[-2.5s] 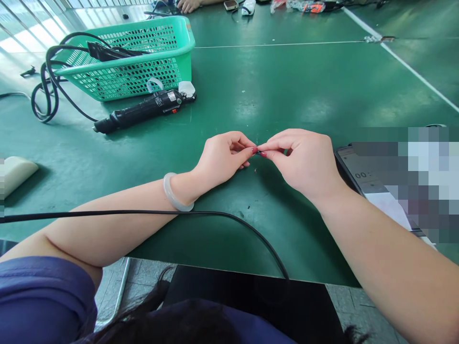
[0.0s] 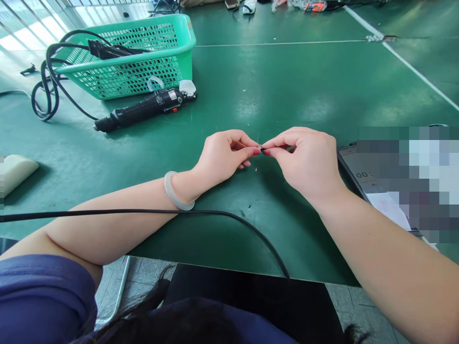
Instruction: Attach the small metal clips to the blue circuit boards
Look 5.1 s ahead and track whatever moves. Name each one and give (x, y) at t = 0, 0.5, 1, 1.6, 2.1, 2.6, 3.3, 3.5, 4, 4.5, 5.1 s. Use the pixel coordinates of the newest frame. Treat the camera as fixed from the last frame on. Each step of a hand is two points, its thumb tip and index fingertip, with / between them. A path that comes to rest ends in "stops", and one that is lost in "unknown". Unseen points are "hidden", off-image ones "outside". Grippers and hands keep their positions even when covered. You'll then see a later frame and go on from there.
tiny metal clip: (256, 169) (256, 169) (256, 169) (256, 169) (256, 169) (256, 169) (256, 169) (256, 169) (256, 169) (265, 149) (266, 154)
left hand: (259, 150)/(256, 152) (260, 149)/(256, 152) (259, 148)/(256, 151) (258, 147)/(255, 149) (257, 149)/(257, 150) (254, 150)/(256, 148) (256, 152)/(259, 139) (256, 151)/(258, 139) (252, 146)/(250, 135) (257, 152)/(256, 142) (259, 158)/(262, 147)
right hand: (269, 147)/(261, 150) (265, 147)/(262, 145) (275, 142)/(258, 150) (269, 148)/(259, 147) (265, 151)/(263, 144) (264, 153)/(261, 145) (263, 155)/(262, 146) (263, 155)/(263, 148) (263, 167)/(259, 171) (271, 153)/(272, 158) (267, 159)/(273, 162)

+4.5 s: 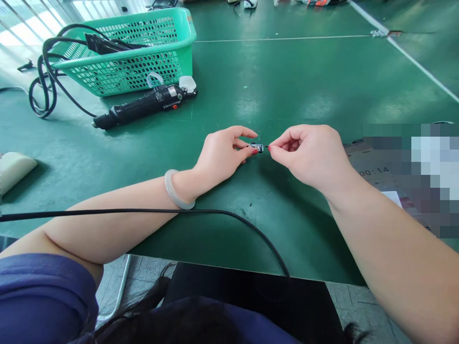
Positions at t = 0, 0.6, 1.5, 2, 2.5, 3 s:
right hand: (273, 151)/(274, 156) (269, 157)/(275, 160) (265, 154)/(262, 147) (260, 157)/(258, 151) (261, 157)/(257, 153) (262, 154)/(260, 148)

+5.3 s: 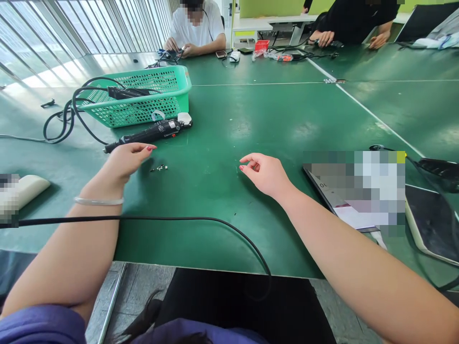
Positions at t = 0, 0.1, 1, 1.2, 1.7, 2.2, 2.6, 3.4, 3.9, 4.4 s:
small blue circuit board: hidden hidden (229, 157) (230, 160) (236, 166) (238, 165) stops
small metal contact clip: hidden hidden (242, 185) (242, 187) (242, 170) (243, 164) stops
right hand: (241, 167)/(240, 165) (241, 166)/(240, 164) (249, 180)/(241, 182) (249, 185)/(244, 187) (246, 170)/(243, 175) (246, 165)/(244, 166) (247, 165)/(245, 167) stops

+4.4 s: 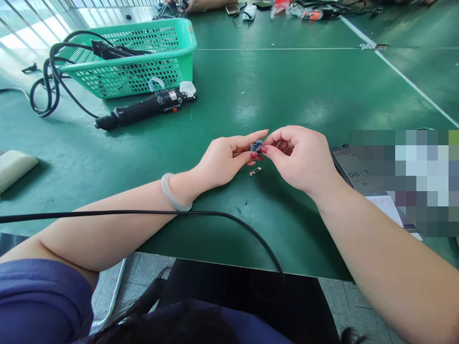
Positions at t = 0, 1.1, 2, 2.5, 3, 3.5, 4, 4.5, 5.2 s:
small blue circuit board: (256, 146) (236, 136) (248, 145) (245, 142) (241, 141) (249, 142) (259, 153) (262, 163) (260, 164)
small silver clip: (244, 159) (244, 159) (251, 144) hidden hidden hidden hidden hidden hidden
small copper clip: (252, 174) (252, 174) (252, 174) (252, 174) (250, 174) (261, 146) (268, 152) (266, 160) (265, 162)
left hand: (258, 156)/(269, 133) (236, 137)/(241, 129) (259, 153)/(252, 143) (249, 145)/(243, 137) (246, 147)/(240, 137) (254, 145)/(245, 135) (266, 153)/(257, 149) (265, 160)/(264, 159) (261, 161)/(263, 161)
right hand: (264, 149)/(264, 151) (257, 159)/(250, 161) (256, 143)/(254, 149) (262, 137)/(259, 149) (251, 171)/(253, 176) (268, 141)/(263, 151) (270, 144)/(271, 154) (268, 150)/(264, 163) (261, 154)/(264, 165)

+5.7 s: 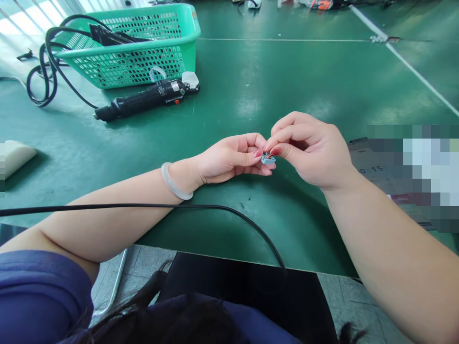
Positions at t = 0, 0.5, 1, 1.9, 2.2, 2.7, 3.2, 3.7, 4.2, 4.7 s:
small blue circuit board: (268, 159) (268, 168) (268, 173) (267, 154) (242, 132) (248, 137) (254, 140) (257, 141) (255, 140) (253, 141)
small copper clip: (269, 154) (267, 162) (266, 166) hidden hidden hidden hidden hidden hidden hidden
tiny black plastic piece: (239, 166) (239, 166) (239, 166) (239, 166) (239, 166) (252, 146) (260, 143) (260, 143) (261, 141) hidden
left hand: (271, 155)/(266, 154) (273, 165)/(267, 162) (274, 168)/(268, 165) (275, 154)/(262, 150) (243, 134)/(248, 123) (252, 137)/(254, 130) (266, 138)/(263, 138) (268, 137)/(264, 141) (261, 143)/(260, 134) (259, 145)/(257, 135)
right hand: (265, 145)/(264, 153) (263, 158)/(268, 163) (263, 164)/(268, 165) (264, 142)/(269, 147) (255, 159)/(257, 161) (256, 147)/(250, 149) (265, 140)/(259, 143) (272, 135)/(260, 146) (268, 138)/(266, 137) (268, 158)/(257, 162)

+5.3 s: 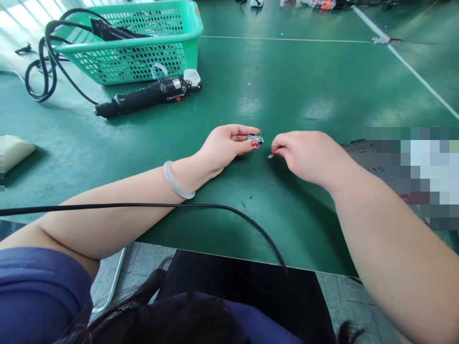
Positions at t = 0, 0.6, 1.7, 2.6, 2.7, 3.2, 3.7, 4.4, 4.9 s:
slotted rectangular metal clip: (271, 156) hidden (269, 155) (266, 150) (266, 148) (274, 140) (261, 145) hidden hidden
left hand: (262, 144)/(260, 133) (263, 141)/(260, 134) (261, 152)/(263, 139) (264, 151)/(263, 139) (265, 152)/(263, 139) (261, 154)/(261, 141) (262, 155)/(263, 142) (259, 154)/(259, 141) (258, 156)/(259, 142)
right hand: (279, 151)/(274, 158) (291, 155)/(278, 160) (280, 152)/(274, 158) (270, 149)/(269, 150) (268, 149)/(267, 148) (281, 138)/(275, 144) (269, 141)/(263, 148) unknown

